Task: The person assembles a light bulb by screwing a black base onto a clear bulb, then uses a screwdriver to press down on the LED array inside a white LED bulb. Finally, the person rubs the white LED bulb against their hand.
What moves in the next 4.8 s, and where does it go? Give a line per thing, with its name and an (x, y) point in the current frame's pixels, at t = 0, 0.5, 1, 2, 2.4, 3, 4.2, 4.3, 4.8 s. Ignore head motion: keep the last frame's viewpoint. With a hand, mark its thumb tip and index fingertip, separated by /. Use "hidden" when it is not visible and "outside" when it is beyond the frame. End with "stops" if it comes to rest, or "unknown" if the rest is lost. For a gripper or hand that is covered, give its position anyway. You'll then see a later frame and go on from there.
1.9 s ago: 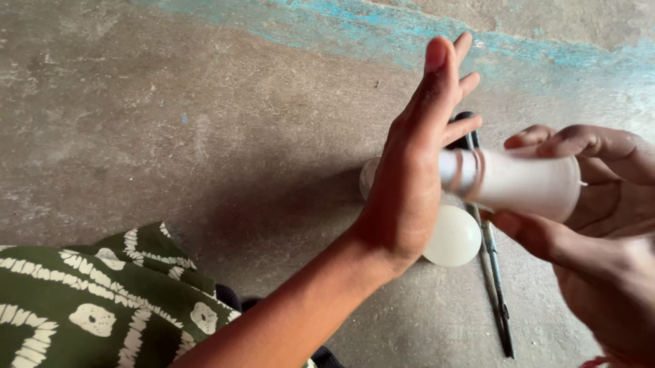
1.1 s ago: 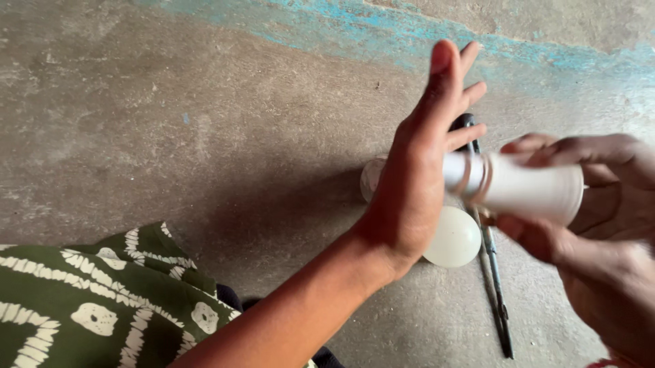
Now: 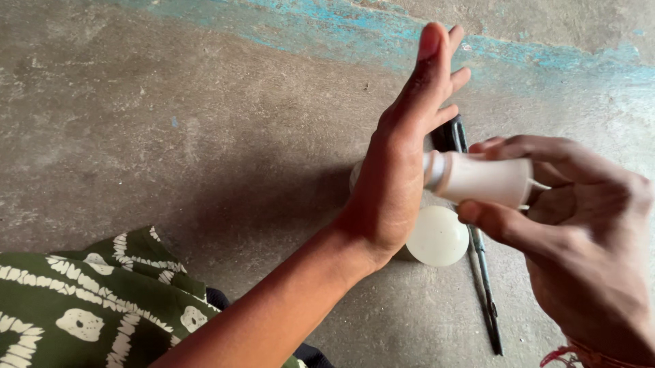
white LED bulb body with metal base: (478, 179) (504, 179) (485, 208) (494, 177) (494, 176) (494, 208) (507, 210) (485, 218) (510, 180)
left hand: (413, 73)/(441, 29) (425, 68)/(448, 24) (414, 50)/(435, 17) (434, 65)/(444, 10) (435, 79)/(447, 16) (433, 64)/(439, 16) (430, 67)/(442, 30) (433, 69)/(451, 12) (443, 82)/(457, 21)
right hand: (472, 213)/(487, 163) (493, 208)/(519, 160) (471, 233)/(488, 176) (486, 212)/(509, 161) (489, 215)/(513, 158) (477, 237)/(494, 175) (496, 242)/(516, 176) (470, 248)/(478, 190) (502, 206)/(535, 150)

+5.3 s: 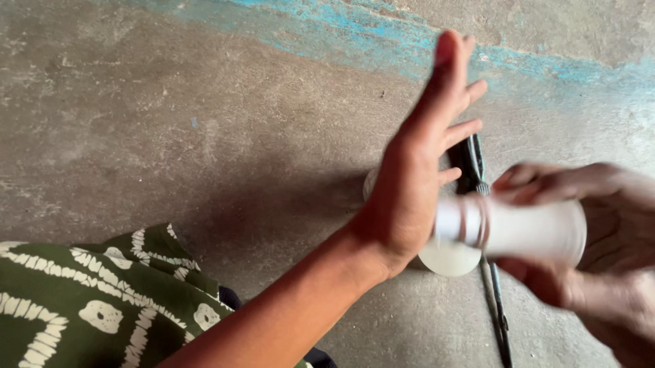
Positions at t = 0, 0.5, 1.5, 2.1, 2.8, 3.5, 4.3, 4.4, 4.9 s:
white LED bulb body with metal base: (513, 227) (495, 219) (515, 222) (514, 202) (520, 195) (503, 190) (515, 200) (505, 196) (484, 227)
left hand: (438, 69)/(457, 42) (448, 62)/(453, 38) (493, 70)/(465, 59) (491, 41)/(486, 15) (489, 90)/(492, 38) (472, 77)/(475, 33) (496, 95)/(485, 63) (496, 90)/(490, 56) (493, 61)/(493, 23)
right hand: (490, 264)/(523, 204) (483, 252)/(497, 203) (493, 246)/(519, 194) (493, 235)/(519, 191) (495, 223)/(524, 177) (488, 222)/(511, 176) (510, 222)/(518, 178) (501, 215)/(515, 178) (495, 246)/(491, 198)

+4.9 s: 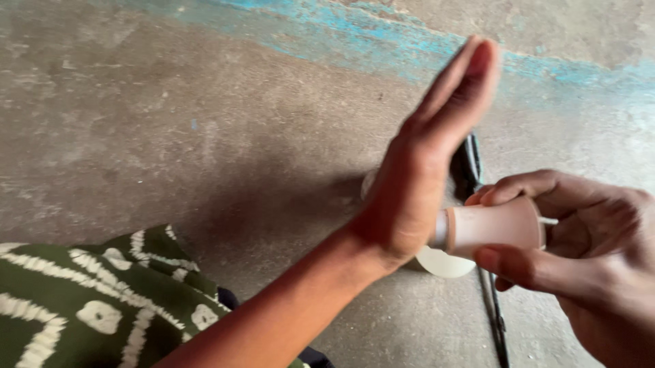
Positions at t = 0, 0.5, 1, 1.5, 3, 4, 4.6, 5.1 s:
white LED bulb body with metal base: (486, 229) (534, 196) (487, 207) (522, 188) (510, 216) (507, 232) (520, 198) (503, 226)
left hand: (492, 64)/(495, 25) (479, 89)/(478, 50) (489, 105)/(489, 41) (482, 91)/(482, 35) (468, 93)/(477, 50) (487, 87)/(488, 74) (494, 84)/(495, 63) (508, 93)/(513, 87)
right hand: (497, 248)/(494, 201) (516, 216)/(525, 176) (489, 220)/(490, 192) (516, 214)/(530, 174) (501, 241)/(509, 197) (506, 267)/(514, 213) (503, 214)/(526, 180) (469, 249)/(479, 212)

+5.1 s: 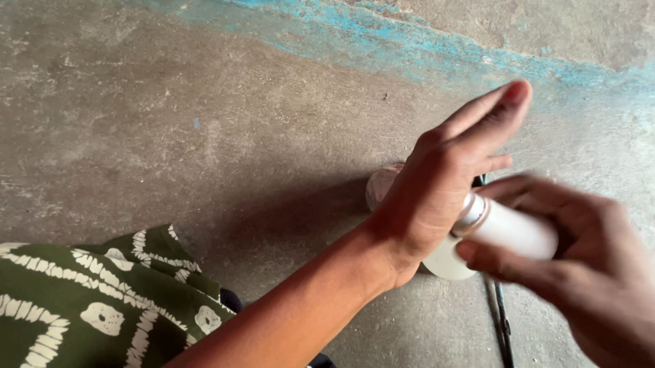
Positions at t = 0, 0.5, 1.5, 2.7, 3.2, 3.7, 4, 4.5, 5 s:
white LED bulb body with metal base: (504, 228) (508, 226) (516, 219) (553, 163) (548, 163) (547, 161) (535, 164) (526, 153) (474, 161)
left hand: (510, 96)/(513, 90) (417, 102)/(492, 130) (417, 99)/(500, 128) (538, 179)/(563, 131) (530, 180)/(552, 121) (520, 177)/(548, 136) (501, 164)/(523, 129) (534, 153)/(541, 119) (485, 169)/(479, 145)
right hand: (470, 250)/(479, 214) (480, 258)/(509, 197) (465, 231)/(500, 185) (509, 204)/(524, 195) (516, 196)/(527, 183) (522, 196)/(533, 178) (509, 200)/(527, 211) (486, 184)/(482, 189) (453, 187)/(442, 179)

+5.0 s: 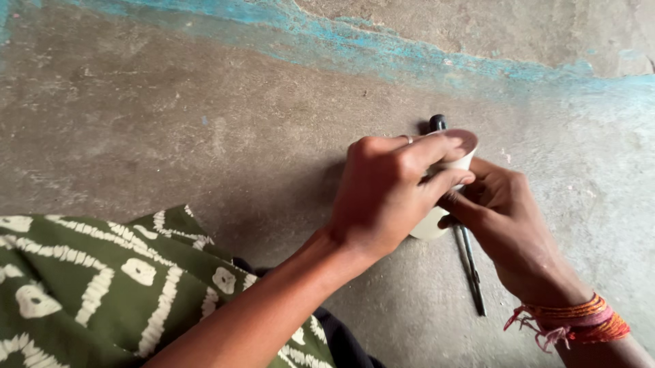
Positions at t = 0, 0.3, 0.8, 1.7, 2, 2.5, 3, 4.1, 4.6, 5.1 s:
white LED bulb body with metal base: (455, 162) (433, 165) (445, 153) (494, 200) (479, 190) (499, 214) (478, 199) (502, 198) (488, 222) (477, 178)
left hand: (466, 169)/(459, 147) (443, 170)/(430, 156) (437, 167)/(411, 151) (486, 227)/(492, 152) (471, 229)/(476, 159) (484, 241)/(496, 160) (477, 243)/(485, 167) (473, 233)/(485, 161) (476, 253)/(489, 186) (476, 225)/(477, 158)
right hand: (436, 188)/(425, 181) (439, 195)/(433, 170) (483, 176)/(469, 158) outside/(522, 64) outside/(536, 63) outside/(539, 64) outside/(542, 62) (632, 134)/(527, 73) (641, 125)/(554, 52) (607, 131)/(520, 70)

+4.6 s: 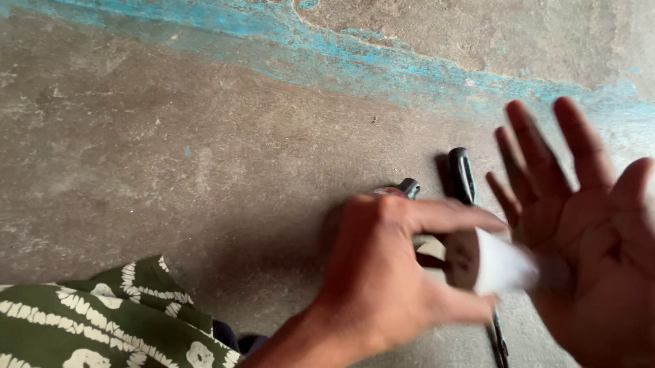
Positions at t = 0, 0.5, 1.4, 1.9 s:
white LED bulb body with metal base: (496, 266) (485, 223) (490, 239) (507, 274)
left hand: (485, 297)/(497, 228) (485, 271)/(484, 201) (488, 269)/(492, 201) (493, 301)/(504, 235)
right hand: (645, 170)/(558, 99) (611, 175)/(526, 115) (620, 159)/(506, 112) (641, 157)/(521, 111)

